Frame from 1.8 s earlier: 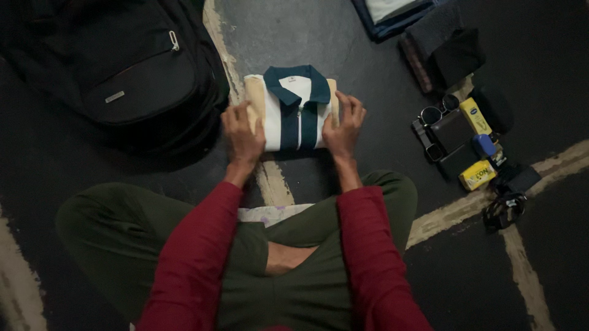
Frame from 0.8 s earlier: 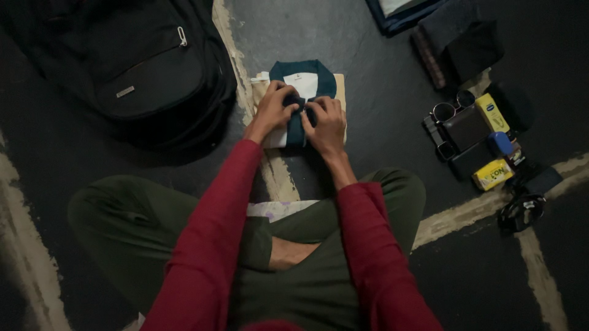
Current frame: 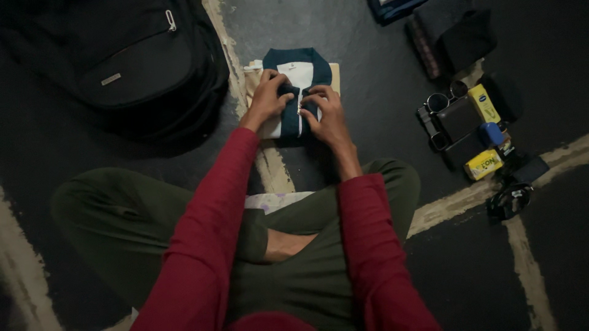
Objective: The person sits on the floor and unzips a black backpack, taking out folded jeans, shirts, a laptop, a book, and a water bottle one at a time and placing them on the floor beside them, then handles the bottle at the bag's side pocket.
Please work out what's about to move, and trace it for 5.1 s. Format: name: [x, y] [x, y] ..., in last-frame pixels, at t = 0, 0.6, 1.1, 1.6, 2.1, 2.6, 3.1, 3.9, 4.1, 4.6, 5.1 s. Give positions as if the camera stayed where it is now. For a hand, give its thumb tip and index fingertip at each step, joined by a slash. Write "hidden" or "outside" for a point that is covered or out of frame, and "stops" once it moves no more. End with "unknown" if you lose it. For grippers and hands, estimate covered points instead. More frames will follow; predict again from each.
folded teal, white and beige striped polo shirt: [294, 96] [295, 95] [295, 96] [296, 109] [337, 88] outside outside stops
black backpack: [115, 51] [115, 51] [115, 51] [115, 51] [115, 51] [115, 51] [115, 51] [89, 26] [80, 37] [111, 50] [150, 70]
left hand: [290, 97]/[287, 86] [291, 99]/[287, 84] [291, 101]/[289, 83] [268, 119]/[245, 99] [273, 92]/[260, 82] [326, 112]/[308, 90] [320, 112]/[303, 91] [200, 120]/[198, 111] [186, 100]/[183, 66] [174, 99]/[179, 74] [92, 29]/outside
right hand: [300, 114]/[301, 105] [301, 106]/[302, 101] [309, 100]/[318, 88] [321, 114]/[323, 113] [349, 109]/[349, 101] outside [393, 18]/[403, 22] [233, 126]/[233, 114] [196, 139]/[190, 119] [227, 144]/[218, 126] [259, 136]/[257, 111]

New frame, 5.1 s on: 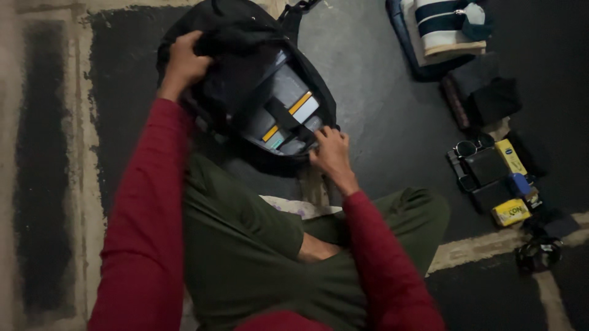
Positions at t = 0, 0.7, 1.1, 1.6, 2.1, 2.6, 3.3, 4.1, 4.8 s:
black backpack: [247, 85] [256, 91] [251, 93] [257, 109] [262, 107] [262, 105] [254, 98] [241, 77] [249, 80]
folded light blue collared shirt: [279, 58] [279, 58] [279, 58] [279, 58] [244, 55] [231, 35] [246, 52] [379, 110] [412, 122]
left hand: [210, 55]/[206, 34] [249, 81]/[258, 34] [244, 90]/[234, 32] [232, 77]/[231, 38] [240, 75]/[238, 35] [239, 74]/[238, 34] [242, 82]/[236, 38] [305, 117]/[309, 95] [316, 157]/[332, 136]
right hand: [311, 150]/[313, 129] [251, 87]/[240, 66] [266, 132]/[267, 114] [266, 103]/[279, 101] [272, 70]/[275, 77] [272, 91]/[277, 86] [295, 101]/[299, 96] [379, 135]/[376, 127] [388, 148]/[395, 147]

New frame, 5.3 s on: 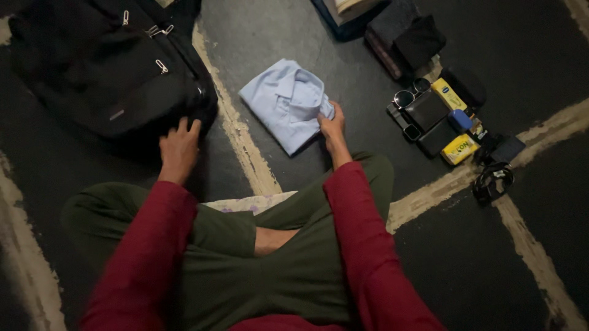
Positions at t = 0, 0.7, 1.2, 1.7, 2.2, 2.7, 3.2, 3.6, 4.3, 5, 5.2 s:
black backpack: [112, 69] [122, 77] stops
folded light blue collared shirt: [285, 104] [287, 111] [292, 104] [288, 114] [286, 115] [286, 114] [285, 110] [291, 114] outside stops
left hand: [193, 143]/[197, 124] [260, 81]/[255, 76] [270, 65]/[264, 60] [258, 95]/[251, 88] [247, 141]/[253, 118] [258, 137]/[251, 98] [273, 127]/[265, 102] [273, 123]/[266, 96] [277, 111]/[258, 92] stops
right hand: [319, 116]/[327, 103] [322, 110]/[332, 109] [329, 108]/[335, 108] [323, 105]/[331, 105] [323, 119]/[329, 116] [320, 120]/[320, 105] [310, 116]/[330, 108] [303, 120]/[303, 118] outside [350, 30]/[363, 34] [302, 106]/[314, 101]

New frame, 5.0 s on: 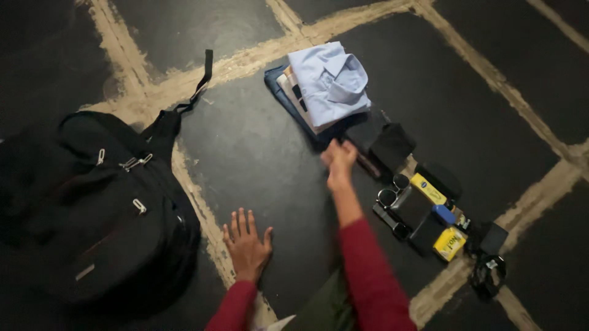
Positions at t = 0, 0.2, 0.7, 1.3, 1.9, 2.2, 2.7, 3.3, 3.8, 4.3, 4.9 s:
black backpack: [94, 211] [94, 211] [94, 211] [89, 207] [98, 212] [122, 218] [141, 219] [146, 227] [153, 217] [153, 219] [153, 225]
left hand: [269, 227]/[248, 210] [270, 224]/[248, 206] [236, 271]/[228, 251] [132, 275]/[116, 238] [132, 270]/[132, 241] [134, 271]/[133, 248] [89, 242]/[79, 225] [155, 262]/[112, 225] [134, 256]/[113, 201] [139, 255]/[116, 202] [142, 253]/[116, 199]
right hand: [333, 142]/[344, 142] [292, 216]/[304, 207] [263, 259]/[264, 240] [174, 285]/[161, 264] [192, 289]/[182, 271] [213, 303]/[204, 280] [184, 280]/[172, 241] [150, 229]/[114, 207] [183, 252]/[180, 234] [171, 248]/[168, 245] [178, 259]/[173, 255]

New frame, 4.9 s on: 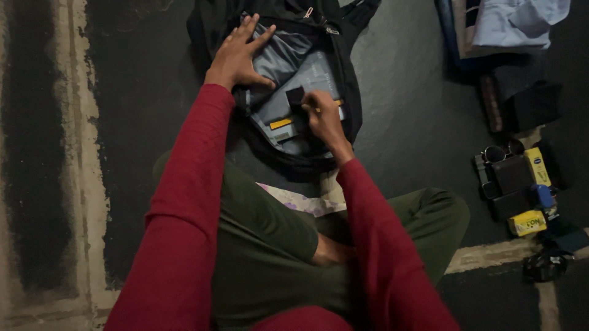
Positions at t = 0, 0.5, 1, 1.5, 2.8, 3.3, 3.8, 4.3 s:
black backpack: [278, 74] [277, 76] [281, 75] [280, 70] [280, 62] stops
green book with orange edges: [283, 122] [283, 122] [283, 122] [283, 122] [327, 92] [325, 93] [335, 93] [348, 99]
left hand: [271, 90]/[274, 28] [271, 88]/[276, 29] [272, 84]/[273, 29] [267, 104]/[275, 44] [282, 120]/[294, 54] stops
right hand: [305, 105]/[306, 99] [334, 145]/[336, 143] [301, 170]/[311, 175] [331, 141]/[347, 117] [321, 96]/[317, 97] [321, 99]/[320, 98] [317, 94]/[318, 100] [335, 107]/[335, 108]

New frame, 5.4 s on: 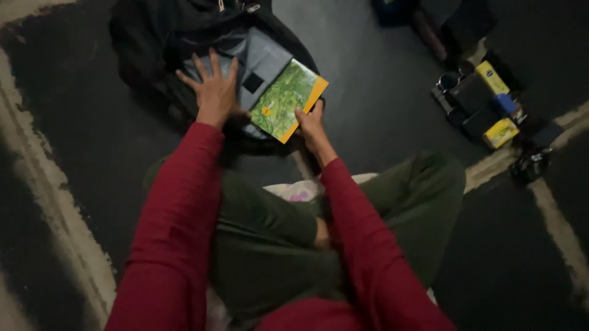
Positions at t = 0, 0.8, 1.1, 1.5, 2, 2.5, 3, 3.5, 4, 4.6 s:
black backpack: [214, 64] [204, 52] [206, 52] [219, 51] [213, 64] [214, 61] stops
green book with orange edges: [283, 99] [331, 98] [370, 98] [380, 83] [378, 83] [382, 77] [386, 71] stops
left hand: [246, 114]/[234, 56] [263, 98]/[244, 56] [261, 95]/[244, 57] [260, 100]/[244, 59] [261, 104]/[254, 67] [256, 98]/[247, 66] [255, 101]/[246, 68] stops
right hand: [296, 108]/[305, 101] [375, 115]/[381, 106] [409, 127]/[419, 118] [403, 109]/[423, 112] [351, 119]/[366, 105] [359, 111]/[372, 97] [362, 112]/[374, 94] [364, 112]/[372, 93] [358, 112]/[371, 89] [360, 114]/[370, 94]

